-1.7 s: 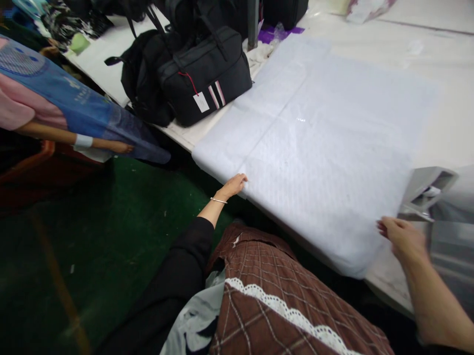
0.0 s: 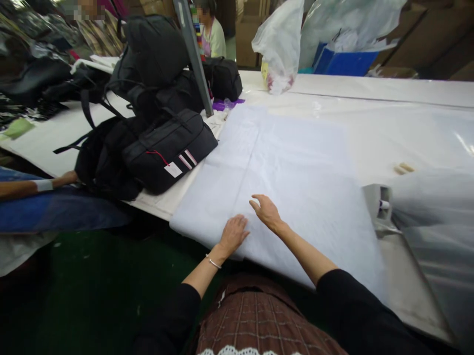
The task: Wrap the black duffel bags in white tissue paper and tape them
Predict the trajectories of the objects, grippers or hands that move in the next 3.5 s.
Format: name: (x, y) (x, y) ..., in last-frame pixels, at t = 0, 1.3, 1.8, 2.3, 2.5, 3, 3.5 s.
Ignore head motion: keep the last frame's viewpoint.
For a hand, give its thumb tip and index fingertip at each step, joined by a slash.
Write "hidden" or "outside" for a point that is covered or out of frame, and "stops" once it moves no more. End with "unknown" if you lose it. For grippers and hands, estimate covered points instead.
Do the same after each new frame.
black duffel bag with striped trim: (170, 151) (170, 151) (170, 151) (170, 152) (173, 155) (207, 159) (246, 165)
left hand: (247, 231)/(247, 221) (257, 236)/(255, 216) (142, 138)/(126, 130) (130, 134)/(127, 134) (138, 142)/(137, 139) unknown
right hand: (251, 203)/(251, 198) (257, 199)/(259, 188) unknown

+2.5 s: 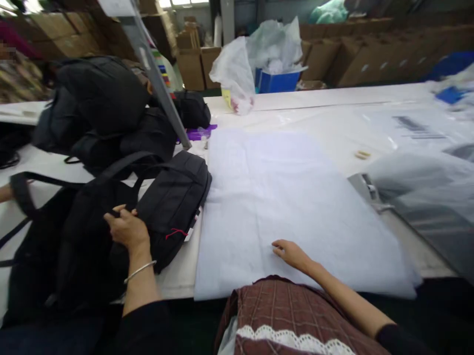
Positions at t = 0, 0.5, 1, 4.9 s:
black duffel bag with striped trim: (169, 210) (214, 202) (259, 193) (306, 187)
right hand: (276, 249)/(271, 246) (263, 226)/(260, 230) (306, 196)/(295, 192) unknown

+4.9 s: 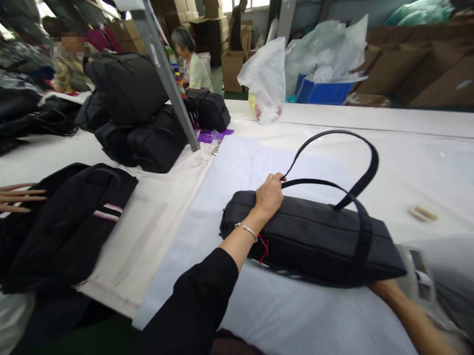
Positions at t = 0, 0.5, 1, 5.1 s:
black duffel bag with striped trim: (311, 240) (300, 249) (285, 249) (308, 255)
white tissue paper sheet: (274, 291) (274, 291) (274, 291) (291, 191)
left hand: (280, 182)/(285, 179) (282, 192)/(293, 195) (282, 251)/(297, 234) (272, 140)/(274, 140)

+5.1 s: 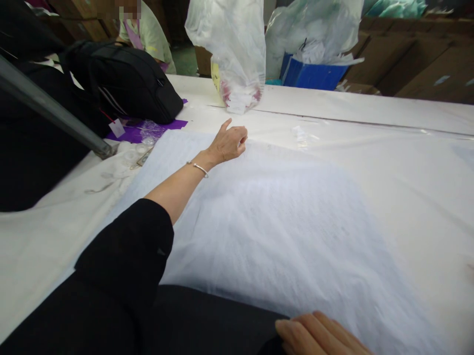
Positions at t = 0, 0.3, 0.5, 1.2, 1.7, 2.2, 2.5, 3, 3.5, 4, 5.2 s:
white tissue paper sheet: (274, 232) (279, 240) (331, 316) hidden hidden hidden hidden hidden hidden hidden hidden
left hand: (240, 145)/(244, 144) (237, 148)/(247, 144) (214, 201)/(252, 194) unknown

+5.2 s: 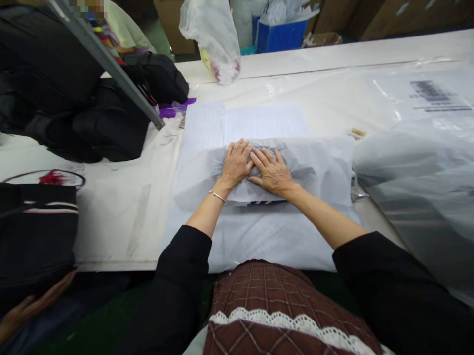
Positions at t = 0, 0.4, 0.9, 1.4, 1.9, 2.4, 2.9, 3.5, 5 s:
white tissue paper sheet: (263, 182) (265, 184) (276, 184) (273, 199) (269, 212) (260, 218) (258, 224) (256, 220) (253, 221)
left hand: (254, 158)/(254, 146) (257, 184)/(255, 159) (252, 192)/(253, 163) (249, 189)/(248, 159) (248, 189)/(254, 158) (250, 190)/(256, 158) (250, 194)/(255, 160) (247, 202)/(254, 168) (252, 196)/(257, 163)
right hand: (248, 178)/(249, 154) (249, 179)/(253, 155) (257, 197)/(259, 174) (259, 270)/(251, 269) (252, 272)/(237, 266) (240, 273)/(238, 273) (232, 283)/(234, 276) (248, 283)/(240, 273) (240, 293)/(243, 282)

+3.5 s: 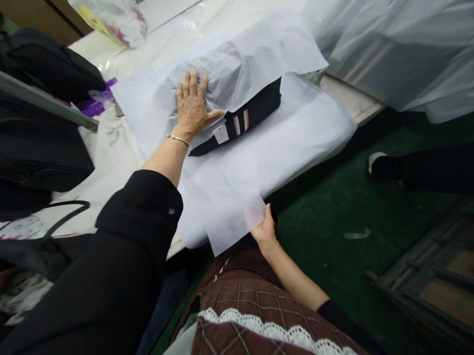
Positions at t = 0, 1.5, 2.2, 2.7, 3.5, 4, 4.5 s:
white tissue paper sheet: (244, 143) (241, 143) (230, 140) (227, 78) (208, 82) (201, 87) (201, 83)
left hand: (225, 127)/(213, 92) (226, 117)/(212, 82) (225, 116)/(212, 80) (184, 96)/(198, 97) (177, 148)/(180, 148) (140, 147)/(149, 153) (194, 85)/(201, 93)
right hand: (268, 201)/(258, 200) (265, 209)/(263, 204) (234, 155)/(250, 165) (172, 52)/(187, 72) (184, 68)/(183, 72) (180, 72)/(178, 75) (178, 72)/(175, 80)

